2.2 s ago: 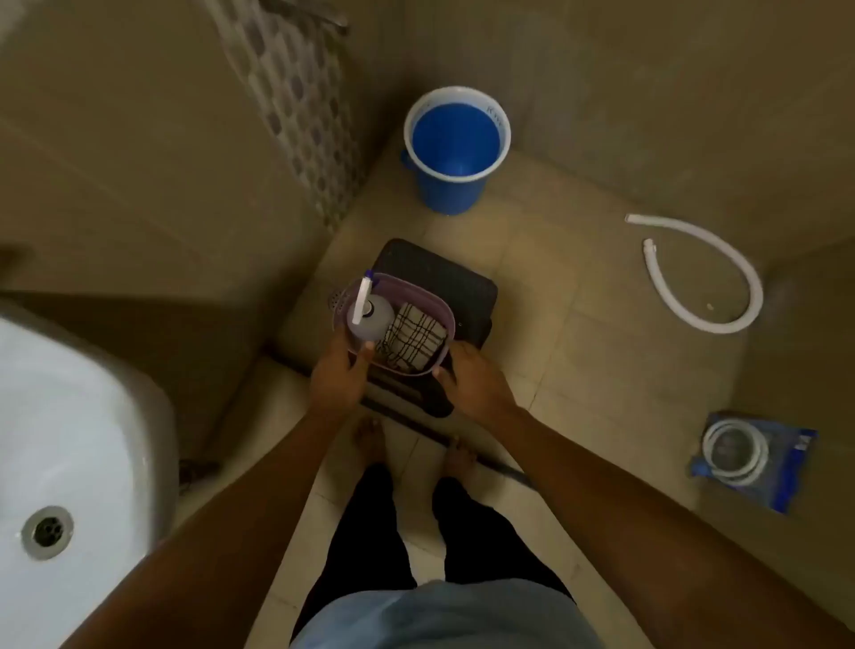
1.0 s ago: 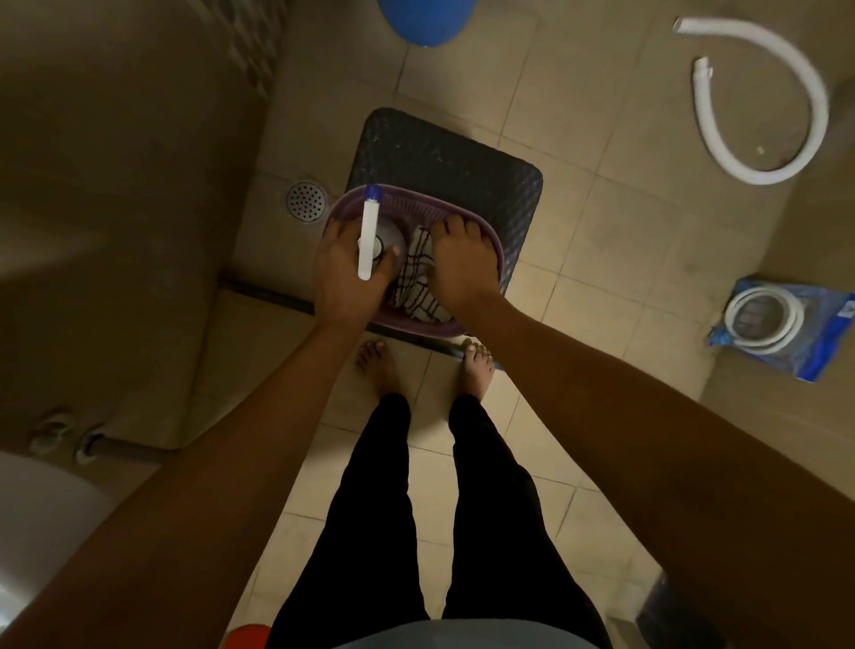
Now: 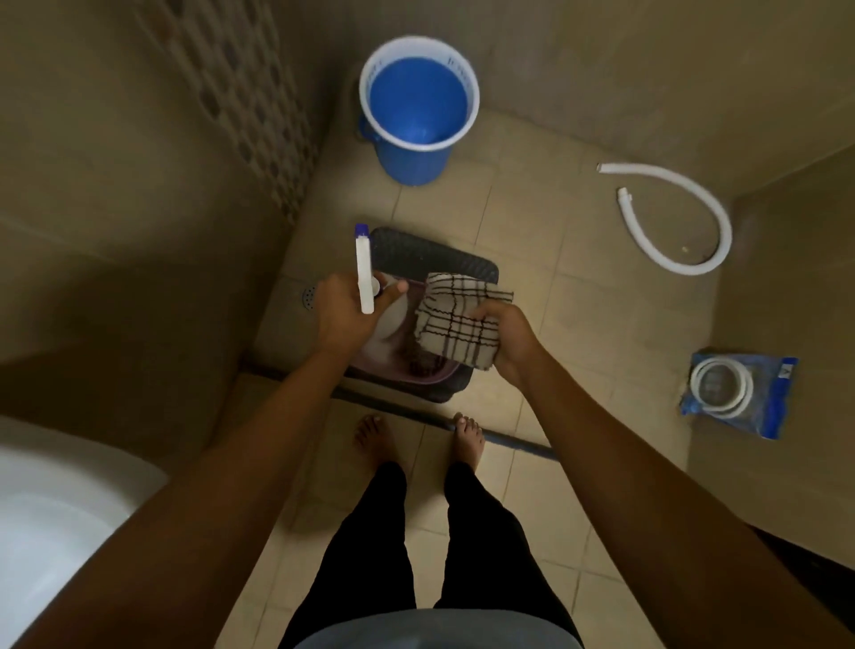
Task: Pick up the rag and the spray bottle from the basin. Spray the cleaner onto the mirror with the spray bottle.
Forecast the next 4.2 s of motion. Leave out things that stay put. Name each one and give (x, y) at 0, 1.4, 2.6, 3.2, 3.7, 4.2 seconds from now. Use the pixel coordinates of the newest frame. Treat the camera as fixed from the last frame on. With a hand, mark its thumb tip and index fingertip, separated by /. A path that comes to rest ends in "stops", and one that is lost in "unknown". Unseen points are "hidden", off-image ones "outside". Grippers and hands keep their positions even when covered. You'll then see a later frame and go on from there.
white spray bottle with blue nozzle: (378, 297) outside hidden hidden hidden hidden
beige plaid rag: (460, 318) outside hidden hidden hidden hidden
left hand: (403, 286)/(380, 303) outside unknown
right hand: (469, 318)/(455, 306) outside unknown

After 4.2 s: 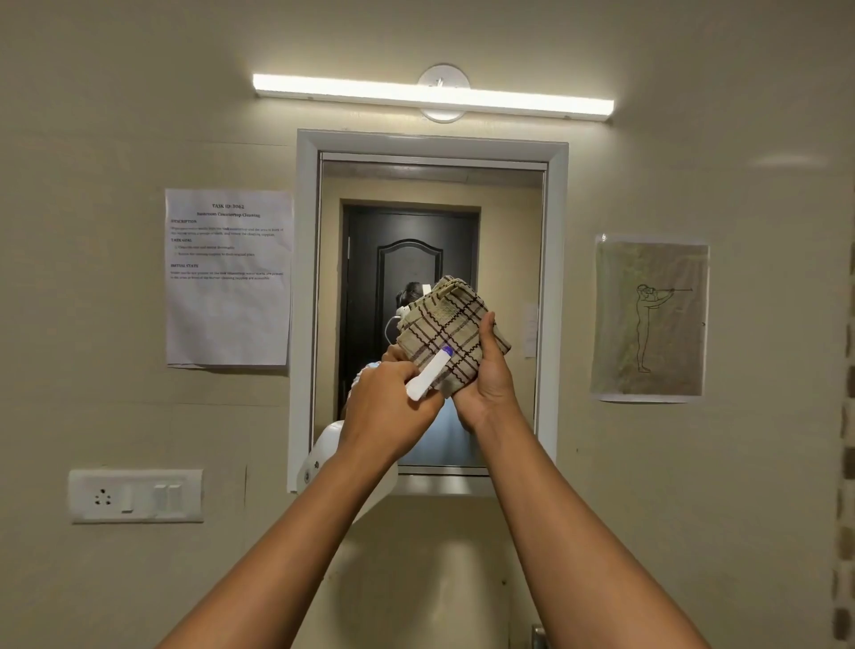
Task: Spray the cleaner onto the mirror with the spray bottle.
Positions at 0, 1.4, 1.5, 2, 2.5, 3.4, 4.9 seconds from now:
white spray bottle with blue nozzle: (374, 442) (367, 475) (363, 477) (326, 430) (311, 336) (474, 382) (506, 487)
beige plaid rag: (452, 336) (448, 348) (447, 351) (468, 363) (492, 337) (589, 360) (608, 417)
left hand: (445, 383)/(432, 367) (431, 413)/(423, 409) (424, 414)/(416, 413) (359, 349)/(351, 341) (330, 249)/(326, 259) (506, 303)/(507, 312) (531, 398)/(534, 411)
right hand: (481, 315)/(452, 316) (478, 328)/(453, 328) (479, 330)/(453, 331) (493, 339)/(471, 337) (519, 311)/(499, 309) (625, 335)/(589, 332) (644, 390)/(604, 387)

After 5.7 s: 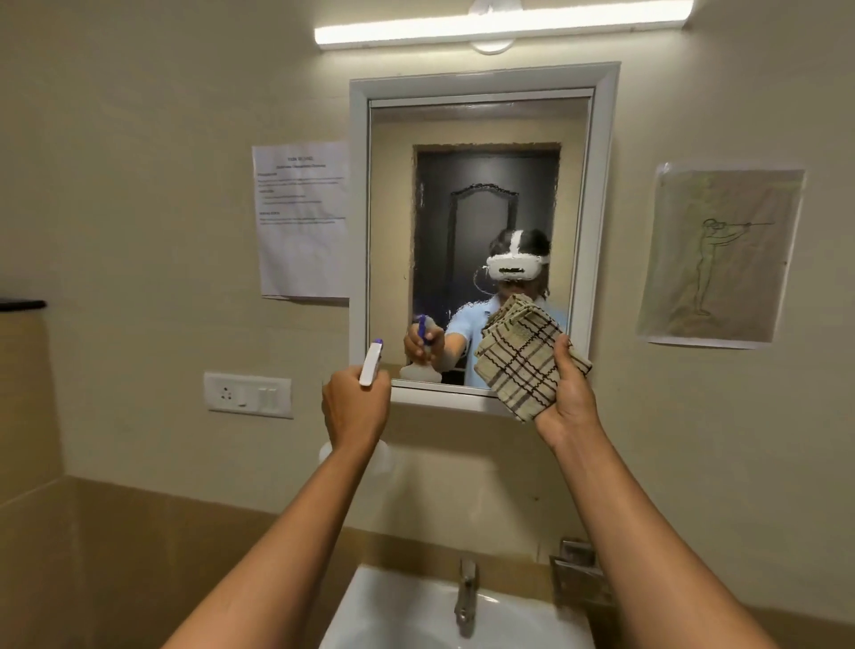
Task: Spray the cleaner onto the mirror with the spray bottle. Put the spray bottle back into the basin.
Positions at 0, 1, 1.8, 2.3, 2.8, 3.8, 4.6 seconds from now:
white spray bottle with blue nozzle: (361, 422) (446, 503) (451, 567) (608, 635) outside outside outside
beige plaid rag: (526, 359) (612, 414) (630, 584) outside outside outside outside
left hand: (382, 373)/(388, 390) (491, 436)/(491, 456) (498, 487)/(493, 504) (641, 568)/(640, 584) outside outside outside
right hand: (554, 336)/(528, 337) (640, 391)/(619, 386) (656, 561)/(628, 543) outside outside outside outside

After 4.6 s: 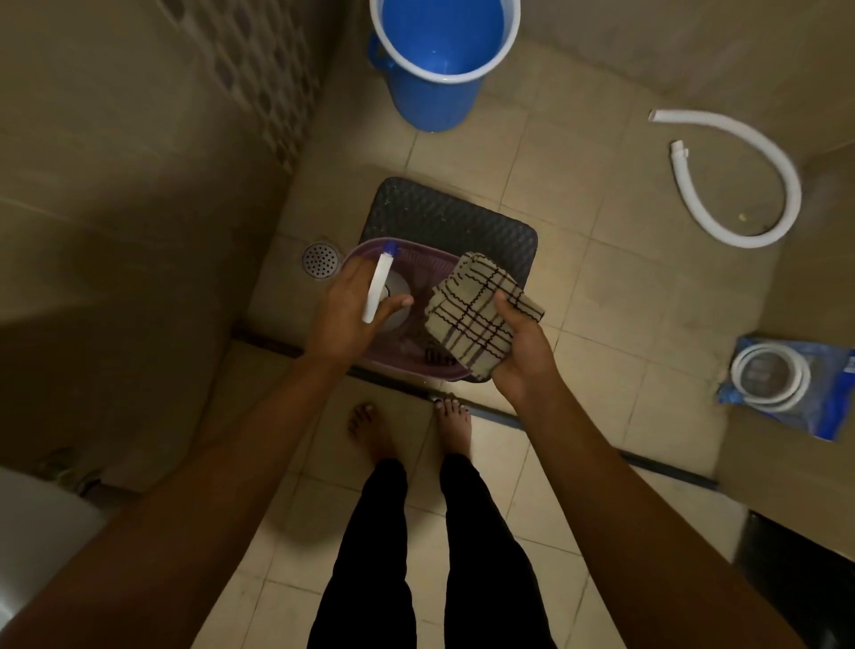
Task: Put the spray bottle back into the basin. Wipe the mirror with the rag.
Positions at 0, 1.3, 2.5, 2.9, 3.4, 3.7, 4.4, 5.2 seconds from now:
white spray bottle with blue nozzle: (386, 294) (391, 339) hidden hidden hidden hidden hidden hidden
beige plaid rag: (480, 313) (485, 259) hidden hidden hidden hidden hidden hidden
left hand: (411, 301)/(385, 263) (354, 329)/(282, 270) unknown
right hand: (491, 301)/(481, 292) (486, 251)/(469, 224) unknown

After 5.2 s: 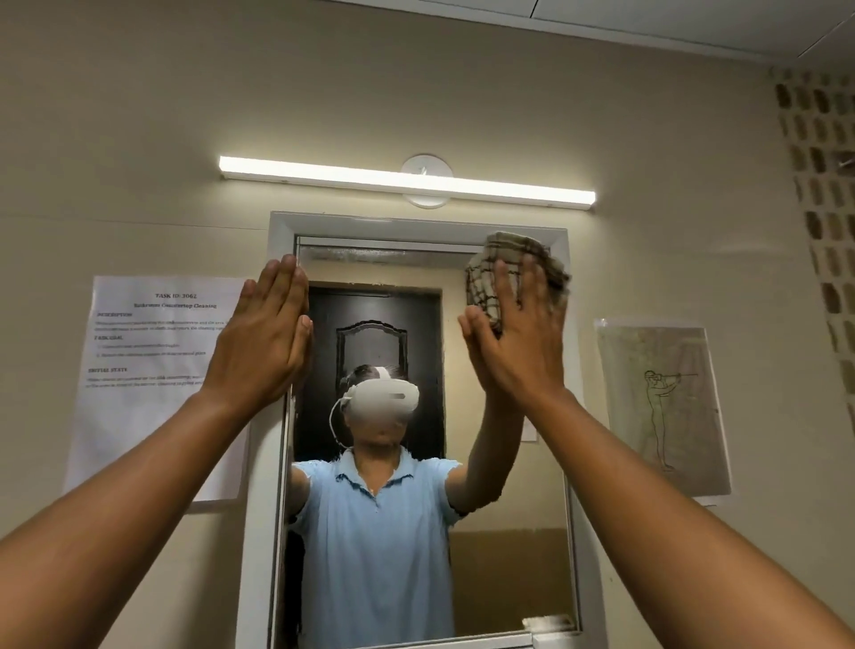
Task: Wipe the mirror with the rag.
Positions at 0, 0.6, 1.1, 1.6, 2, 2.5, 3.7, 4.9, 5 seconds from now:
beige plaid rag: (517, 282) (395, 272) (328, 263) (329, 313) (465, 302) (505, 339) (447, 372) (402, 367) (357, 359)
left hand: (306, 318)/(296, 266) (287, 321)/(285, 270) (283, 331)/(277, 279) (272, 374)/(270, 319) (271, 387)/(273, 328) (272, 389)/(271, 330) (270, 443)/(273, 380) (265, 453)/(269, 391) (264, 455)/(269, 396)
right hand: (473, 307)/(505, 261) (349, 300)/(379, 251) (286, 291)/(308, 241) (307, 352)/(311, 295) (433, 334)/(451, 282) (464, 364)/(499, 324) (424, 415)/(432, 355) (342, 401)/(389, 344) (303, 395)/(346, 338)

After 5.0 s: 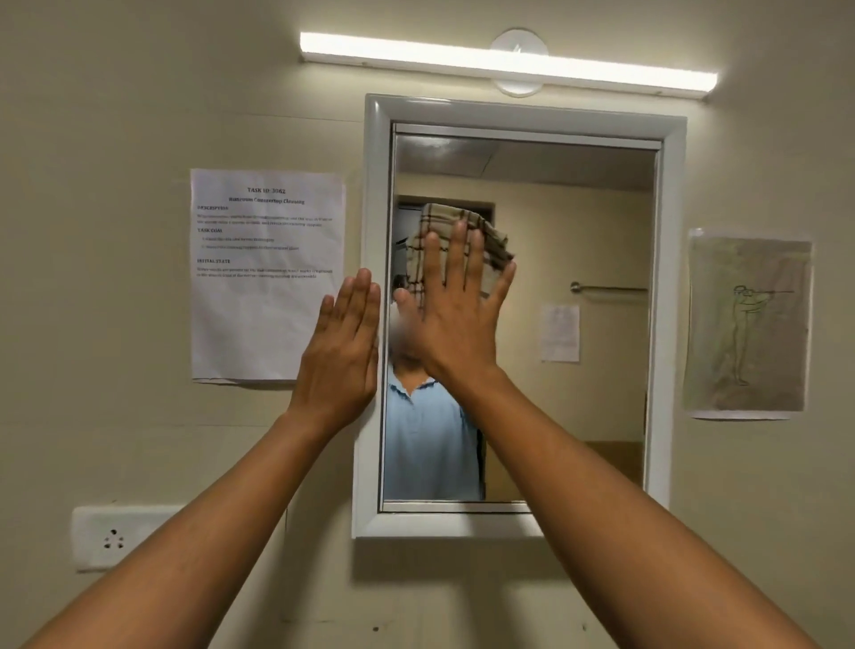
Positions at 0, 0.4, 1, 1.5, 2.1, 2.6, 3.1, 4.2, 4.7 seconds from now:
beige plaid rag: (454, 254) (426, 322) (571, 334) (614, 370) (442, 350) (416, 438) (504, 424) (578, 434) (591, 434)
left hand: (370, 339)/(372, 286) (375, 362)/(369, 306) (376, 376)/(372, 315) (381, 388)/(370, 327) (360, 416)/(367, 359) (353, 453)/(358, 392) (360, 456)/(371, 386) (366, 456)/(371, 388) (353, 458)/(370, 390)
right hand: (404, 286)/(443, 233) (388, 362)/(406, 304) (534, 370)/(554, 311) (564, 397)/(611, 349) (398, 382)/(429, 331) (380, 478)/(396, 417) (482, 465)/(487, 404) (556, 473)/(566, 416) (548, 459)/(584, 414)

